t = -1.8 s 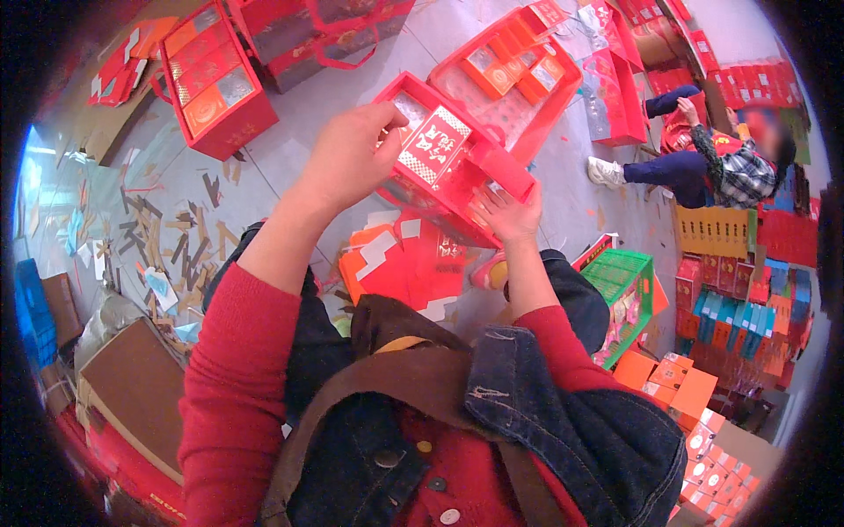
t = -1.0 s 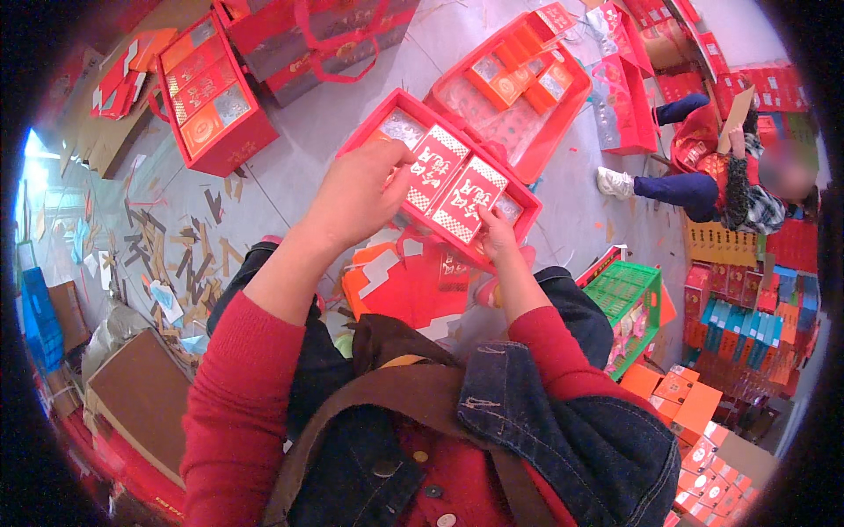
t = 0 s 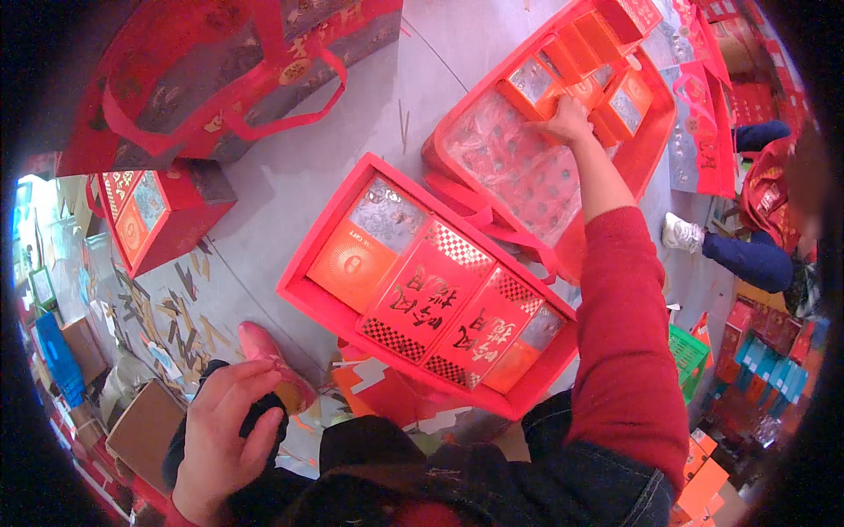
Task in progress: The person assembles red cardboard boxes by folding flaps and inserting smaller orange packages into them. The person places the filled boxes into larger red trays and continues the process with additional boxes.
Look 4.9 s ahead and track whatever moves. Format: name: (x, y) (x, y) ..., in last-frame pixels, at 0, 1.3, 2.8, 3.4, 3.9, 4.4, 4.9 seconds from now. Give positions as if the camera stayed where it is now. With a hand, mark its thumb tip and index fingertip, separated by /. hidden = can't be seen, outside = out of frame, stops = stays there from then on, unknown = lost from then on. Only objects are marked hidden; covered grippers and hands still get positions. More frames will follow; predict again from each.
orange and silver mooncake box: (533, 87) (447, 236) (363, 251) stops
orange and silver mooncake box: (622, 105) (622, 105) (618, 113) (625, 317) (558, 358) (547, 331) (549, 331)
left hand: (273, 416)/(271, 381) (302, 398)/(266, 333) (289, 414)/(286, 368) (317, 482)/(320, 452) (346, 494)/(353, 473) (348, 483)/(354, 458) (392, 455)/(390, 434)
right hand: (530, 125)/(565, 96) (506, 246)/(484, 145) (603, 97)/(634, 108) (594, 356)/(645, 314) (504, 366)/(574, 351) (525, 333)/(569, 325) (532, 330)/(570, 327)

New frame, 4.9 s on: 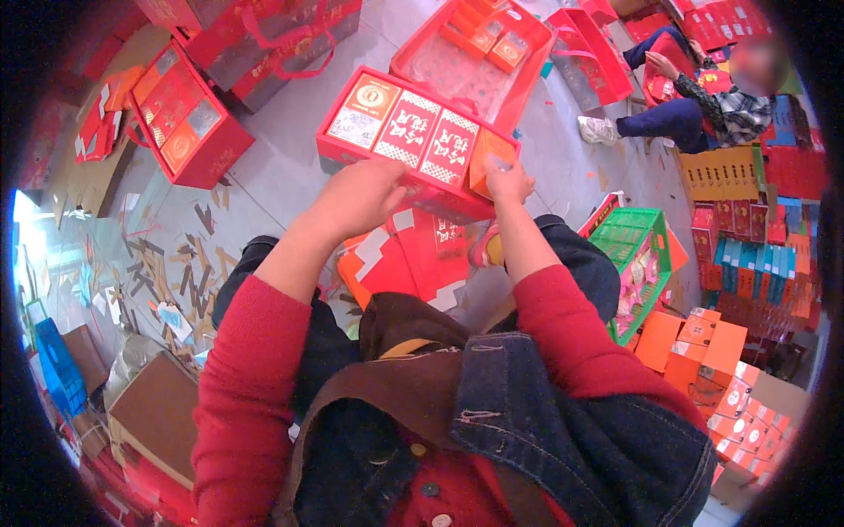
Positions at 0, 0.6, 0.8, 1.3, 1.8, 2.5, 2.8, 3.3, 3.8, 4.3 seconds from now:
red gift tray with ribbon handles: (417, 145) (417, 145) (417, 145) (422, 142) (420, 149) (111, 117) (137, 99) stops
left hand: (401, 189)/(397, 178) (463, 192)/(461, 186) (460, 194)/(455, 184) (428, 162)/(425, 143) (324, 158)/(327, 156) (110, 213)/(121, 200) (181, 170)/(160, 157) (185, 177)/(162, 174) (236, 278)/(245, 267) (399, 137)/(397, 126)
right hand: (479, 163)/(509, 166) (496, 200)/(510, 177) (491, 210)/(501, 186) (504, 186)/(513, 180) (506, 193)/(501, 192) (171, 152)/(173, 142) (157, 123)/(168, 108) (160, 129)/(170, 136) (544, 247)/(538, 249) (452, 248)/(469, 242)

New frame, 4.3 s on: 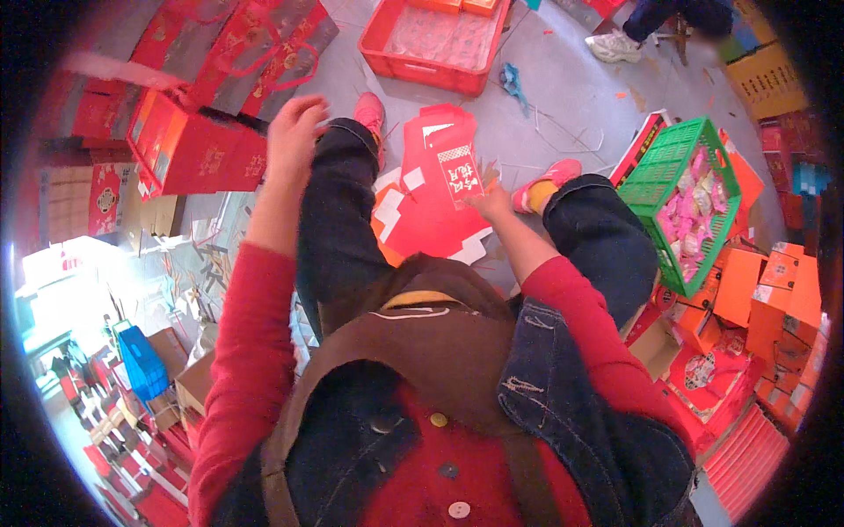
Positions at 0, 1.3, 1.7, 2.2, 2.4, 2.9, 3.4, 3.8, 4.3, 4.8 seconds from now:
red folding carton with white flaps: (448, 171) (513, 228) (547, 302) (538, 289) (535, 263) (520, 275) (499, 262) (516, 286) (519, 311) (522, 325)
left hand: (316, 106)/(321, 99) (470, 319)/(481, 277) (500, 414)/(509, 394) (503, 375)/(516, 329) (523, 323)/(529, 267) (533, 314)/(549, 273) (517, 231)/(511, 238) (538, 252)/(536, 254) (548, 296)/(552, 256) (549, 324)/(565, 279)
right hand: (464, 198)/(486, 190) (539, 343)/(581, 305) (548, 474)/(576, 490) (505, 414)/(520, 412) (603, 371)/(642, 383) (568, 334)/(598, 295) (561, 277)/(544, 268) (587, 292)/(592, 277) (584, 325)/(585, 294) (586, 327)/(582, 290)

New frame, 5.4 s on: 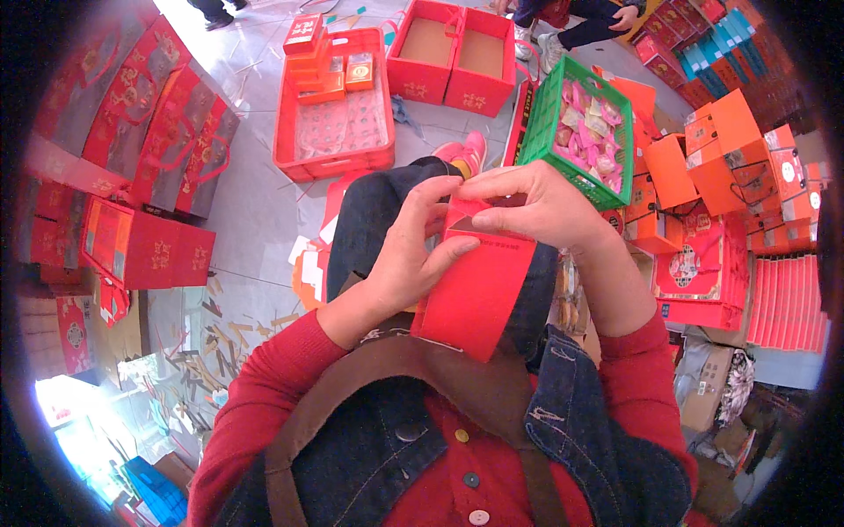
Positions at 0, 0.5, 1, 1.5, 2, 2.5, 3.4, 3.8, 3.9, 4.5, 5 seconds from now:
red folding carton with white flaps: (475, 283) (474, 283) (474, 285) (473, 286) (473, 289) (477, 294) (468, 294) (465, 293) (464, 292) (458, 295) (464, 281)
left hand: (472, 241)/(451, 182) (468, 236)/(437, 177) (468, 251)/(456, 205) (461, 251)/(454, 224) (450, 247)/(446, 211) (455, 237)/(456, 211) (472, 265)/(450, 200) (463, 257)/(451, 229) (460, 256)/(450, 230) (455, 246)/(452, 208) (467, 234)/(471, 206)
right hand: (474, 217)/(458, 189) (476, 193)/(457, 189) (476, 215)/(468, 194) (478, 236)/(464, 204) (478, 241)/(476, 210) (500, 245)/(493, 218) (473, 242)/(474, 228) (509, 238)/(511, 232) (511, 247)/(514, 242) (473, 246)/(481, 238) (557, 310)/(562, 306)

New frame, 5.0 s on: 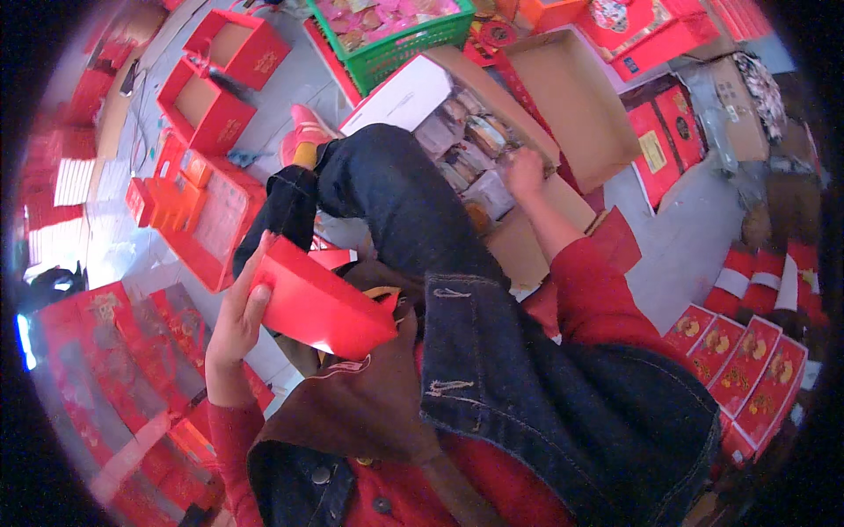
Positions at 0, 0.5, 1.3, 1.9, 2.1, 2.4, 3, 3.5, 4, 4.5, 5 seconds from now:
red folding carton with white flaps: (320, 300) (279, 258) (302, 291) (281, 281) (281, 248) (321, 288) (336, 284) (341, 276) (340, 283) stops
plastic-wrapped mooncake: (512, 161) (520, 146) (263, 296) hidden hidden hidden hidden hidden hidden hidden hidden
left hand: (272, 278)/(270, 236) (204, 284)/(200, 262) (257, 352)/(249, 336) (242, 364)/(235, 337) (268, 350)/(245, 328) (258, 349)/(234, 324) (251, 334)/(249, 313) (252, 336)/(223, 320) (257, 340)/(228, 320) (255, 341)/(246, 329) (269, 328)/(250, 316)
right hand: (512, 165)/(514, 157) (513, 157)/(518, 148) (291, 317)/(273, 319) (277, 320)/(254, 274) (261, 333)/(246, 279) (284, 329)/(251, 276) (272, 289)/(268, 284) (255, 308)/(244, 295) (251, 317)/(242, 311) (269, 310)/(257, 303) (285, 283)/(261, 281)

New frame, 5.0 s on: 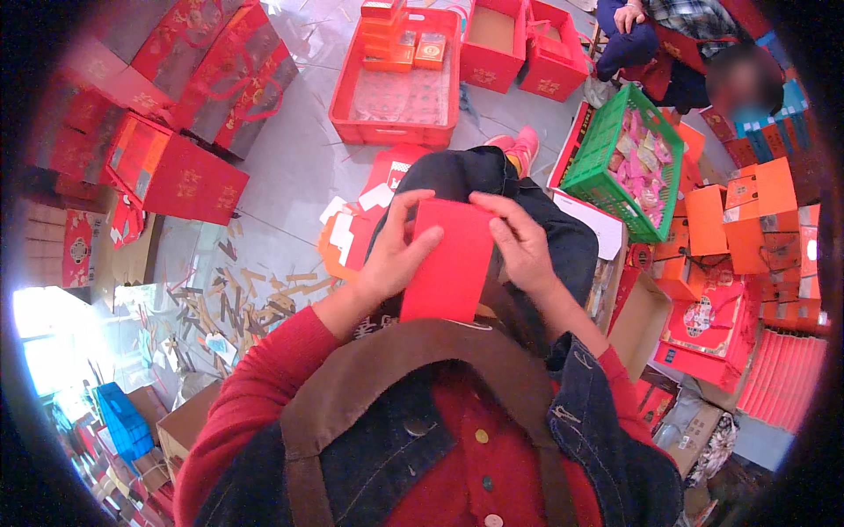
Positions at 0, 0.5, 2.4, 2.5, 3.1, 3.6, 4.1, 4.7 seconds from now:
red folding carton with white flaps: (447, 261) (466, 185) (396, 103) stops
red folding carton with white flaps: (392, 175) (392, 175) (400, 196) (395, 197) (533, 204) (540, 218) (516, 196) (463, 168)
left hand: (434, 225)/(429, 196) (416, 186)/(430, 175) (387, 221)/(374, 220) (367, 223)/(358, 221) (476, 219)/(479, 212) (474, 219)/(477, 194) (436, 251)/(455, 217) (434, 236)/(434, 225)
right hand: (491, 225)/(484, 199) (458, 234)/(462, 200) (607, 273)/(607, 269) (600, 276)/(601, 271) (487, 229)/(524, 185) (483, 232)/(499, 192) (465, 211)/(478, 178) (433, 202)/(442, 163)

